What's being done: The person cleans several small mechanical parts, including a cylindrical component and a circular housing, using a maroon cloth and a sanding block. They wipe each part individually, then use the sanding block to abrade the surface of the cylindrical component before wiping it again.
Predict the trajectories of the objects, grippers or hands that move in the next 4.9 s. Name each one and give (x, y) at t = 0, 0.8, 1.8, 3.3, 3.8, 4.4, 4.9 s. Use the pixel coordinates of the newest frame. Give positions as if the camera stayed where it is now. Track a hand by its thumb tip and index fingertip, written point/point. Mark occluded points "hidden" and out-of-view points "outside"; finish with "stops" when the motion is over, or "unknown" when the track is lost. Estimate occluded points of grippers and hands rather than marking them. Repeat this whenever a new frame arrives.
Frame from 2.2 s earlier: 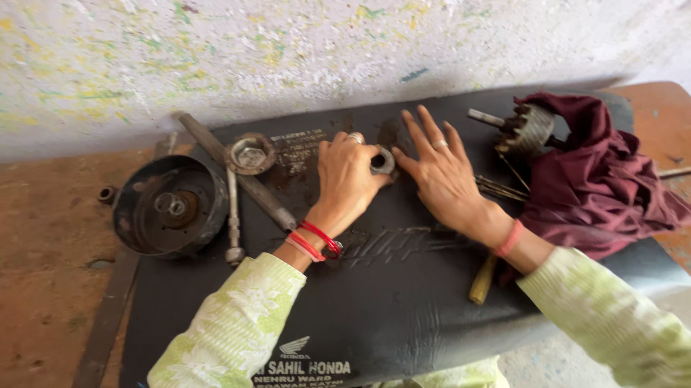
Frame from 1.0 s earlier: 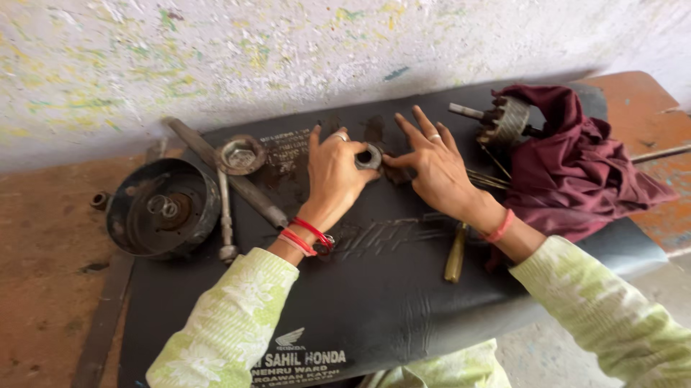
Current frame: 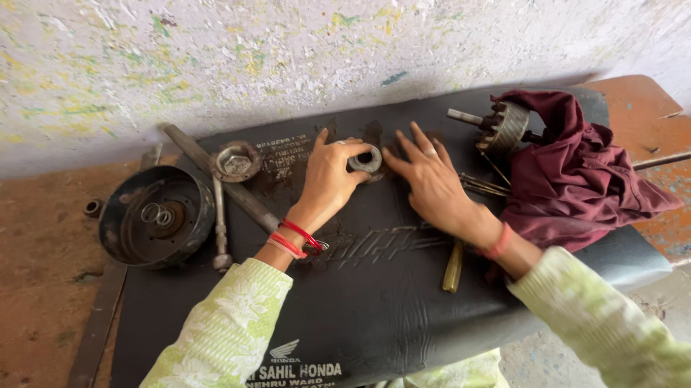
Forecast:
cylindrical metal part: (365, 161) (364, 162) (366, 161) (375, 165) stops
brown sanding block: (419, 154) (409, 156) (412, 161) (420, 159) (412, 164) (401, 143) (406, 151)
left hand: (369, 175)/(371, 149) (369, 176)/(369, 151) (370, 177)/(370, 152) (378, 178)/(370, 152) (380, 187)/(364, 152) stops
right hand: (422, 189)/(385, 153) (424, 191)/(383, 161) (421, 189)/(388, 156) (408, 166)/(408, 143) (403, 164)/(403, 143) (394, 150)/(395, 144) (395, 153)/(400, 150)

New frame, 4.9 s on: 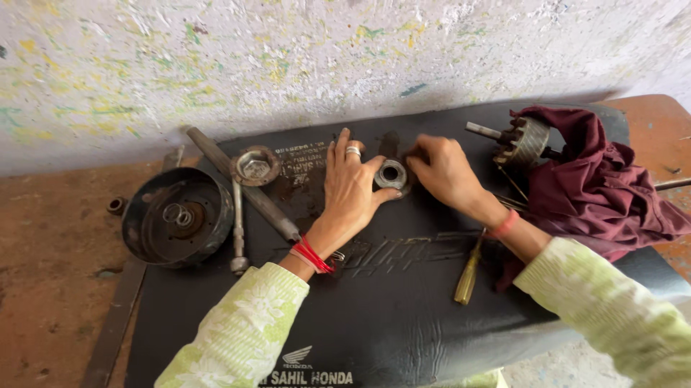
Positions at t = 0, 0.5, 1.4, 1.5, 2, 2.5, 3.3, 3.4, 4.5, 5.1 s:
brown sanding block: (419, 160) (429, 167) (425, 166) (416, 152) (426, 166) (438, 160) (420, 142) (421, 143) (428, 147) (421, 137)
left hand: (394, 196)/(380, 163) (399, 196)/(383, 159) (398, 197)/(385, 161) (399, 197)/(385, 162) (393, 192)/(381, 160) (392, 189)/(377, 147) (391, 187)/(382, 161) (391, 187)/(382, 162) (395, 191)/(387, 167) (395, 188)/(387, 167)
right hand: (409, 162)/(413, 158) (417, 173)/(418, 168) (416, 173)/(416, 168) (407, 157)/(408, 151) (417, 176)/(418, 171) (434, 149)/(430, 145) (404, 151)/(406, 149) (405, 153)/(408, 150) (410, 166)/(412, 163) (400, 148)/(405, 144)

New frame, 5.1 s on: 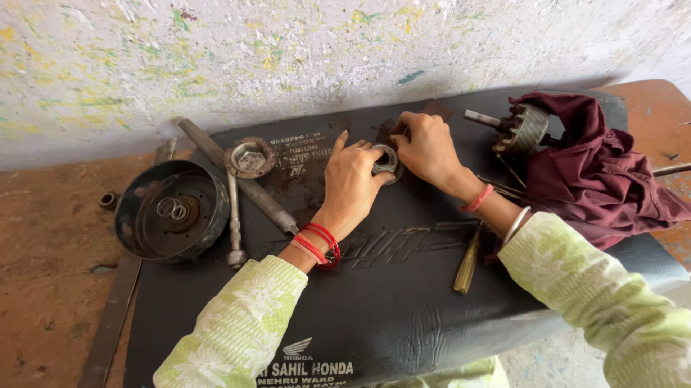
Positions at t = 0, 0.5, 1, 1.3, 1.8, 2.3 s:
right hand: (398, 135)/(403, 130) (401, 142)/(407, 140) (404, 156)/(407, 152) (398, 139)/(402, 135) (395, 137)/(401, 132) (402, 154)/(406, 149)

